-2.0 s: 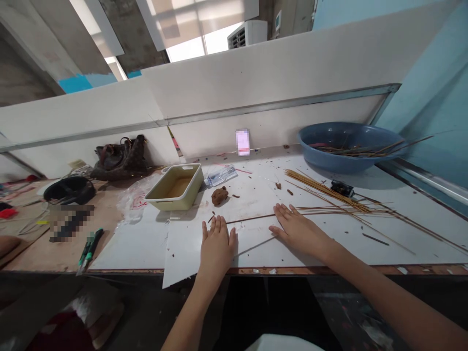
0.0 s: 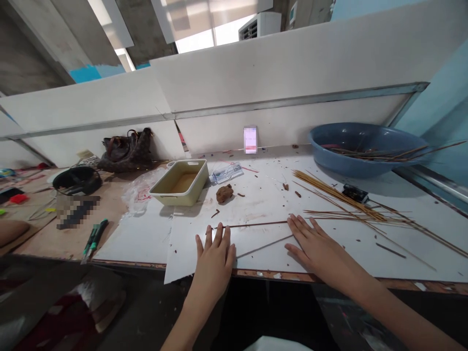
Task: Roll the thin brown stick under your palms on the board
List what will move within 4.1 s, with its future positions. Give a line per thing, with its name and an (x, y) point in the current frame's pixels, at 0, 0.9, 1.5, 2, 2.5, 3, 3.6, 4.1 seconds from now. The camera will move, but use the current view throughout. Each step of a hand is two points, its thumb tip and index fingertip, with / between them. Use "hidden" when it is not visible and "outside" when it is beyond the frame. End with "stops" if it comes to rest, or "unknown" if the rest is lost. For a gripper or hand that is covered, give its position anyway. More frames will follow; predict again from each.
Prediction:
left hand: (229, 244)/(229, 227) (258, 244)/(255, 225) (258, 250)/(254, 229) (256, 248)/(252, 228) (253, 246)/(248, 226) (250, 245)/(245, 226) stops
right hand: (286, 246)/(285, 218) (258, 250)/(260, 224) (265, 259)/(263, 229) (271, 254)/(268, 226) (272, 251)/(269, 222) (273, 250)/(271, 221) stops

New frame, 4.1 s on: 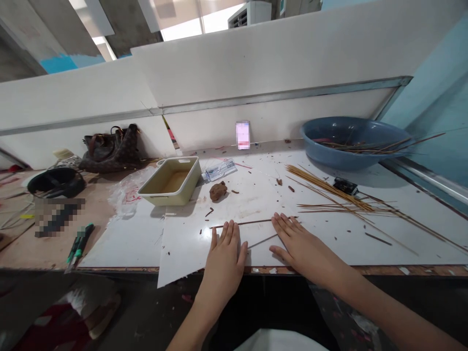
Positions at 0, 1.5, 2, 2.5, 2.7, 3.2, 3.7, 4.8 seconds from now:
left hand: (243, 241)/(238, 223) (235, 227)/(233, 213) (232, 226)/(230, 214) (230, 235)/(228, 219) (229, 227)/(227, 213) (227, 223)/(225, 211) (228, 233)/(223, 217) (255, 246)/(252, 227)
right hand: (269, 245)/(269, 216) (268, 229)/(267, 204) (270, 228)/(268, 205) (274, 237)/(272, 213) (270, 226)/(270, 205) (271, 223)/(269, 202) (274, 234)/(273, 207) (259, 256)/(260, 226)

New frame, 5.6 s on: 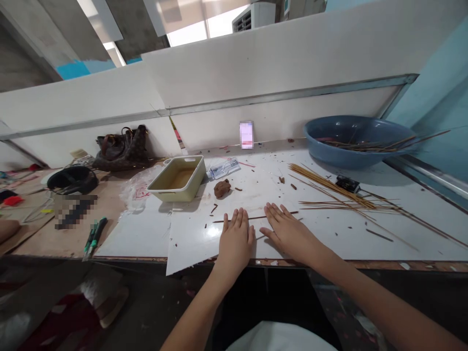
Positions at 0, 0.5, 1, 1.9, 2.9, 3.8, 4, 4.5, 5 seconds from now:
left hand: (251, 229)/(248, 214) (251, 236)/(248, 219) (246, 241)/(246, 222) (243, 228)/(240, 212) (235, 222)/(233, 209) (232, 242)/(229, 223) (230, 227)/(227, 213) (226, 233)/(225, 217) (224, 238)/(224, 221)
right hand: (261, 233)/(264, 210) (263, 242)/(267, 215) (267, 246)/(270, 217) (267, 229)/(269, 206) (268, 223)/(271, 199) (278, 243)/(279, 215) (275, 225)/(275, 205) (281, 234)/(280, 209) (283, 238)/(282, 211)

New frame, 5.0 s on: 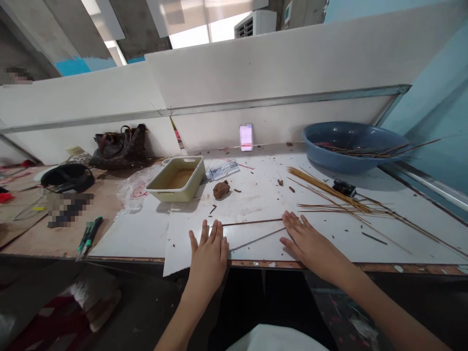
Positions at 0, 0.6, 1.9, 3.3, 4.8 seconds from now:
left hand: (223, 238)/(223, 221) (221, 237)/(220, 220) (227, 232)/(224, 216) (252, 248)/(250, 229) (254, 256)/(250, 234)
right hand: (281, 239)/(280, 213) (282, 238)/(282, 211) (294, 229)/(290, 201) (262, 255)/(261, 225) (299, 229)/(293, 218)

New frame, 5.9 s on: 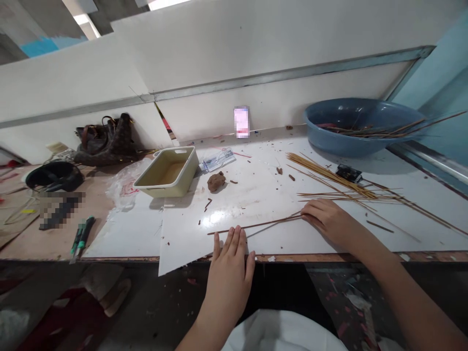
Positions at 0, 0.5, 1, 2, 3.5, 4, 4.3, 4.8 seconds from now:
left hand: (251, 253)/(248, 230) (248, 251)/(247, 230) (250, 250)/(248, 228) (252, 251)/(247, 229) (252, 254)/(248, 230) (250, 250)/(247, 226) (249, 239)/(243, 220) (252, 242)/(244, 222)
right hand: (303, 216)/(300, 217) (304, 216)/(299, 218) (302, 220)/(295, 220) (274, 238)/(269, 220) (272, 246)/(271, 222) (273, 242)/(270, 219) (271, 234)/(269, 213) (264, 248)/(263, 216)

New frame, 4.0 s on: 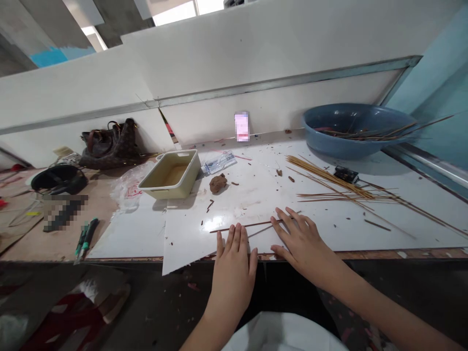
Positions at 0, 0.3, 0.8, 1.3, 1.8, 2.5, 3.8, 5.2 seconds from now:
thin brown stick: (256, 224) (256, 220) (256, 222) (255, 222) (256, 221) (255, 221) (251, 213) (254, 215)
left hand: (252, 249)/(248, 226) (251, 239)/(245, 220) (254, 241)/(246, 222) (249, 243)/(245, 222) (248, 241)/(241, 221) (242, 242)/(238, 222) (236, 224)/(233, 209) (248, 231)/(242, 214)
right hand: (274, 241)/(271, 219) (273, 234)/(270, 214) (266, 247)/(264, 216) (268, 249)/(268, 217) (268, 245)/(266, 214) (269, 246)/(270, 214) (261, 225)/(266, 198) (256, 240)/(257, 211)

